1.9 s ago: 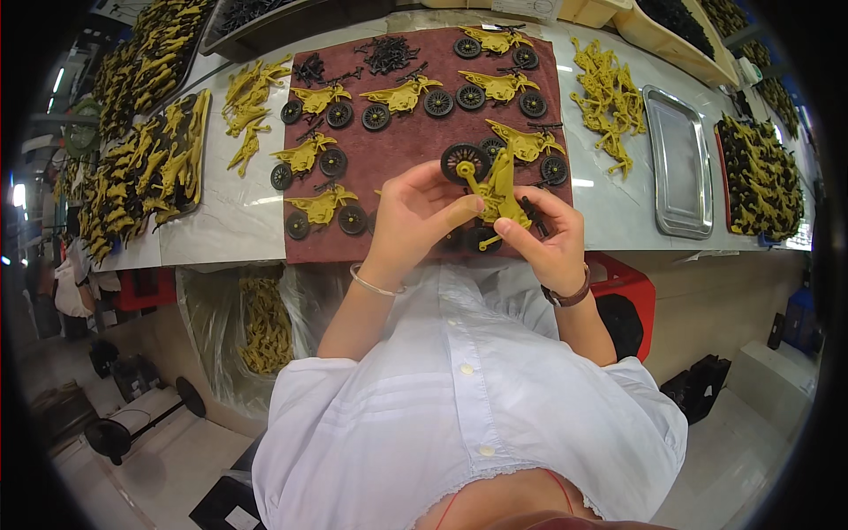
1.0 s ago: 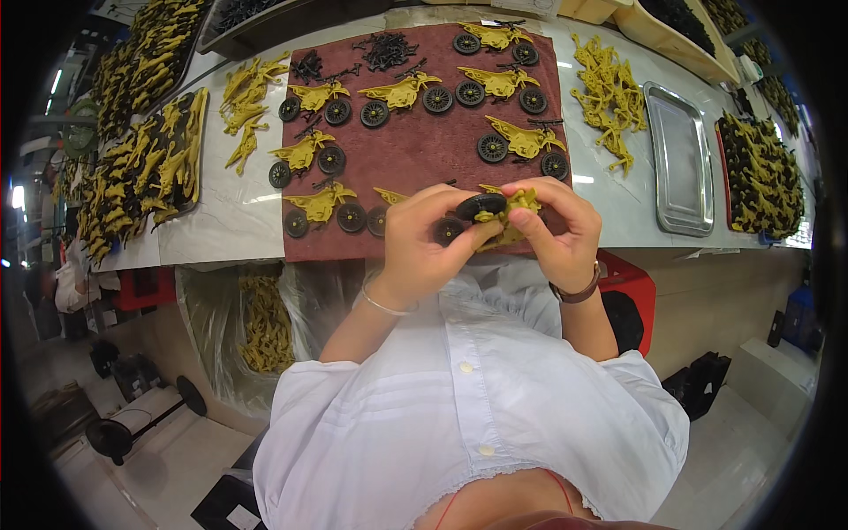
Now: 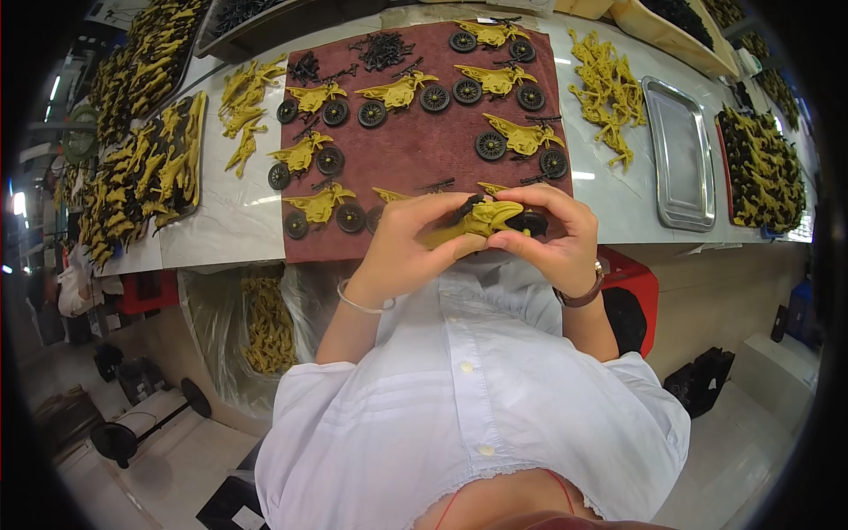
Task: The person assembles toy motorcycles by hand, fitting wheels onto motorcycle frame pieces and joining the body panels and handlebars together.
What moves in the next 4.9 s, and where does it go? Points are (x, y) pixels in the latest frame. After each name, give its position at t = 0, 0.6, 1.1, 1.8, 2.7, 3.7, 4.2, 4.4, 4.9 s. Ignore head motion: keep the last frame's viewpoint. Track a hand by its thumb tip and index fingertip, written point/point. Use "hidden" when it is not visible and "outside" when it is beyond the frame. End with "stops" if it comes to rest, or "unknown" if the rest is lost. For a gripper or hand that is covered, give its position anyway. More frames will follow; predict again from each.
yellow toy motorcycle: (482, 220) (486, 224) (476, 220) (406, 141) (399, 142) stops
yellow toy motorcycle: (388, 204) (388, 204) (388, 204) (388, 204) (388, 204) (425, 205) (459, 214) (464, 219) (468, 218)
yellow motorcycle body panel: hidden hidden hidden hidden (614, 170) (603, 165) (462, 207) (469, 211) (475, 211)
left hand: (480, 249)/(480, 207) (483, 248)/(483, 204) (466, 207)/(483, 179) (415, 163)/(406, 120) (381, 208)/(379, 186) (414, 205)/(416, 198) (399, 162)/(460, 191) (448, 198)/(465, 201) (465, 221)/(466, 203)
right hand: (494, 242)/(502, 198) (500, 239)/(507, 206) (521, 225)/(521, 178) (619, 160)/(636, 150) (629, 193)/(638, 180) (616, 190)/(625, 179) (506, 223)/(503, 198) (505, 225)/(502, 201) (503, 220)/(504, 180)

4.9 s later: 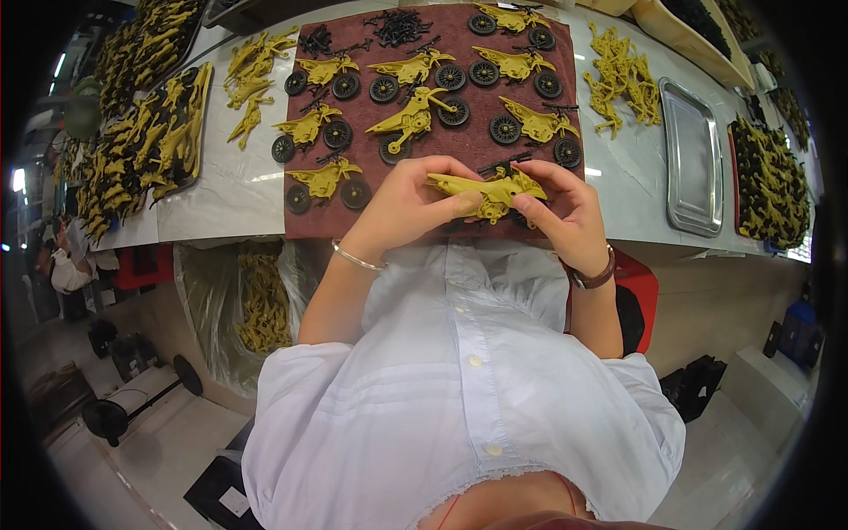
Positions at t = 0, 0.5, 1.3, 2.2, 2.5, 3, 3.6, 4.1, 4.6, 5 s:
yellow toy motorcycle: (490, 195) (490, 189) (491, 196) (515, 172) (513, 169) (518, 174) (520, 173) (513, 175) (514, 177) (502, 189)
left hand: (477, 203)/(479, 185) (472, 202)/(467, 170) (480, 206)/(481, 180) (492, 206)/(490, 194) (487, 202)/(490, 195) (485, 206)/(489, 198) (488, 205)/(487, 195) (480, 204)/(485, 204) (483, 205)/(485, 203) (496, 220)/(484, 142)
right hand: (516, 205)/(519, 165) (527, 191)/(532, 165) (513, 198)/(517, 168) (513, 195)/(512, 176) (512, 195)/(510, 179) (512, 198)/(514, 182) (512, 194)/(513, 177) (507, 199)/(508, 184) (504, 199)/(509, 183) (498, 215)/(505, 185)

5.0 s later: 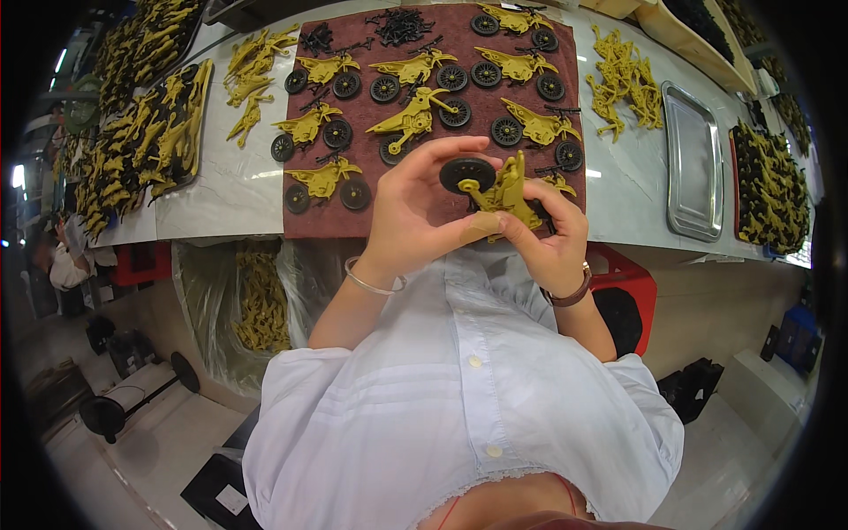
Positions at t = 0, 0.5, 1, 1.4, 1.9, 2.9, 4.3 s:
yellow toy motorcycle: (504, 196) (495, 204) (491, 208) (498, 210) (502, 208) (471, 200) (443, 151)
yellow toy motorcycle: hidden (514, 176) (514, 176) (514, 176) (514, 176) (514, 176) (565, 204)
left hand: (496, 223)/(484, 144) (476, 202)/(469, 167) (475, 228)/(486, 188) (491, 229)/(498, 191) (503, 235)/(501, 189) (470, 205)/(473, 163) (537, 203)/(534, 188)
right hand: (498, 218)/(506, 188) (504, 221)/(508, 187) (506, 225)/(514, 188) (507, 223)/(518, 191) (532, 223)/(536, 186) (522, 216)/(534, 173) (626, 191)/(633, 184)

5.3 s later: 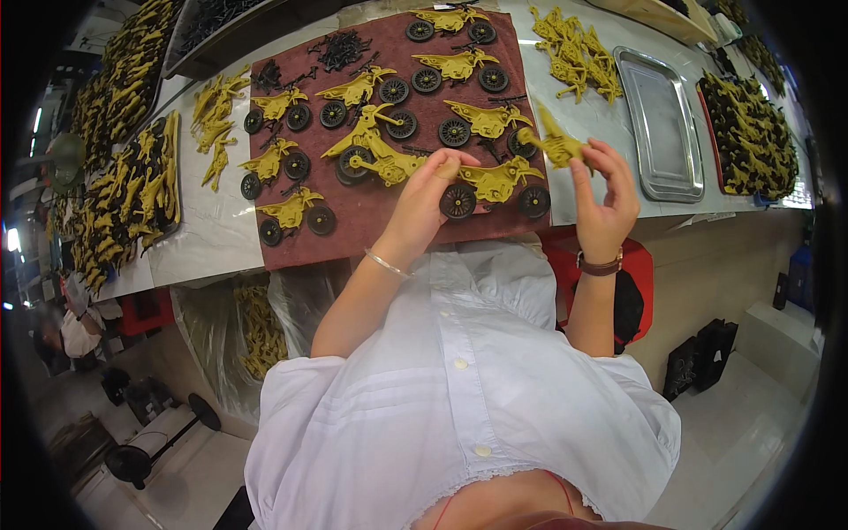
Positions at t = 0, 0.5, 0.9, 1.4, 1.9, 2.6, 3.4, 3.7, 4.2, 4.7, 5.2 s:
yellow toy motorcycle: (496, 183) (473, 205) (468, 216) (477, 231) (477, 225) (481, 218) (470, 204) (467, 207) (477, 210) (486, 207) (488, 182)
yellow motorcycle body panel: (556, 142) (576, 150) (576, 150) (576, 150) (576, 150) (576, 150) (465, 200) (461, 203) (471, 208) (481, 204) hidden
black toy handlebar: (512, 162) (499, 155) (500, 173) (495, 206) (493, 202) (500, 191) (493, 175) (489, 179) (497, 182) (515, 184) (520, 185)
left hand: (456, 164)/(478, 163) (440, 197)/(453, 190) (436, 204)/(449, 198) (454, 218)/(464, 215) (452, 212)/(463, 208) (449, 204)/(461, 198) (409, 173)/(457, 181) (405, 171)/(458, 184) (462, 207)/(464, 194) (468, 213)/(466, 189) (467, 218)/(466, 205)
right hand: (572, 169)/(581, 156) (510, 169)/(518, 152) (514, 177)/(509, 170) (512, 207)/(506, 208) (508, 205)/(502, 202) (546, 169)/(545, 143) (511, 209)/(509, 187) (501, 216)/(496, 197) (500, 222)/(513, 181) (499, 220)/(514, 167) (495, 205)/(503, 170)

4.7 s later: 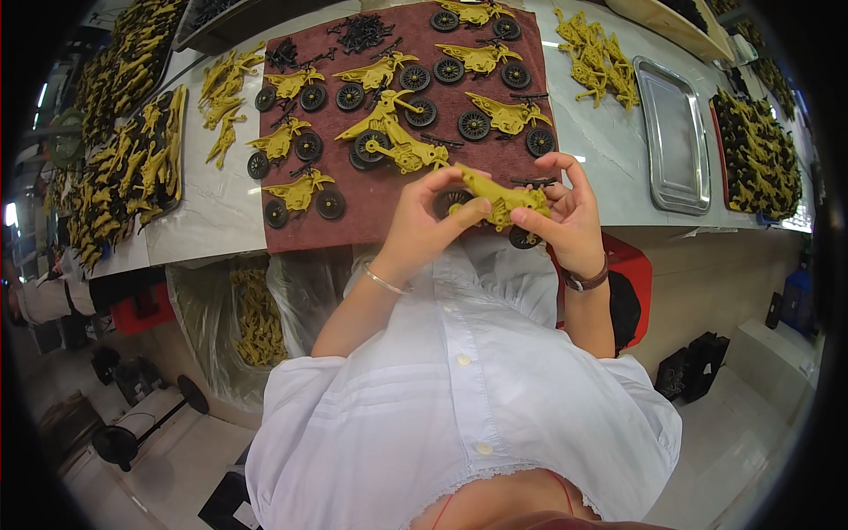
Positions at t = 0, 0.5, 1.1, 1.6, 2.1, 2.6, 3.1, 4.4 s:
yellow toy motorcycle: (501, 203) (504, 178) (517, 197) (515, 198) (499, 204) (490, 214) (504, 216) (511, 194)
left hand: (484, 208)/(483, 183) (483, 213)/(482, 200) (485, 228)/(487, 222) (481, 224)/(486, 215) (479, 205)/(477, 172) (481, 217)/(488, 192) (489, 234)/(490, 201) (487, 120)/(479, 105)
right hand: (515, 216)/(532, 165) (512, 202)/(521, 167) (510, 221)/(504, 202) (506, 215)/(505, 199) (496, 226)/(496, 206) (488, 232)/(495, 220) (517, 232)/(524, 194) (615, 94)/(626, 96)

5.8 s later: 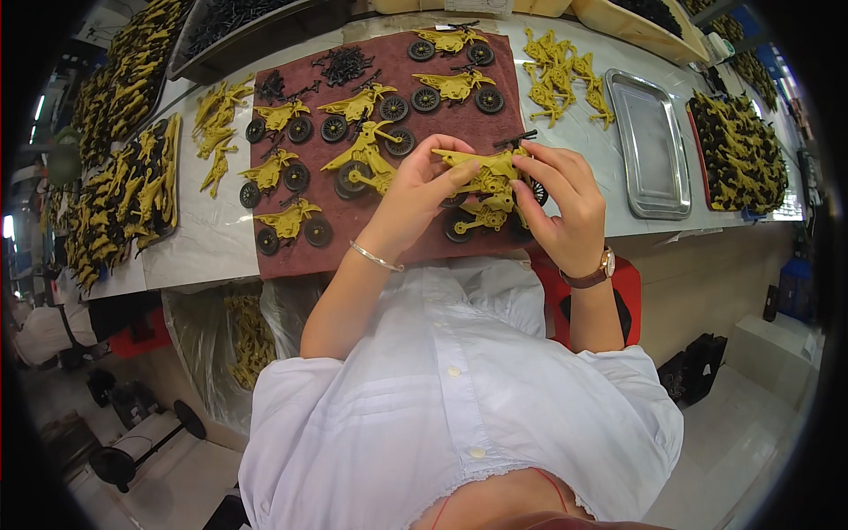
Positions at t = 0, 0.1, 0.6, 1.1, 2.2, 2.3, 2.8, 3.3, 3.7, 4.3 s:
yellow toy motorcycle: (488, 172) (488, 173) (493, 187) (488, 188) (495, 212) (497, 213) (499, 210) (496, 207) (445, 201) (445, 212)
yellow motorcycle body panel: (485, 168) (484, 170) (490, 183) (487, 187) (495, 210) (496, 211) (497, 209) (494, 206) (442, 199) (447, 213)
black toy handlebar: (515, 139) (518, 143) (521, 161) (514, 164) (503, 183) (503, 183) (505, 183) (502, 181) (445, 168) (482, 154)
left hand: (469, 161)/(469, 155) (473, 171)/(470, 158) (478, 194)/(474, 173) (477, 199)/(470, 179) (478, 224)/(471, 194) (479, 226)/(471, 195) (476, 215)/(465, 185) (478, 216)/(465, 186) (418, 206)/(410, 181) (422, 221)/(414, 194)
right hand: (524, 186)/(522, 162) (523, 191)/(523, 167) (534, 164)/(525, 150) (521, 182)/(514, 164) (531, 192)/(519, 184) (530, 191)/(520, 182) (533, 188)/(521, 175) (537, 185)/(522, 173) (474, 174)/(468, 156) (498, 165)/(492, 151)

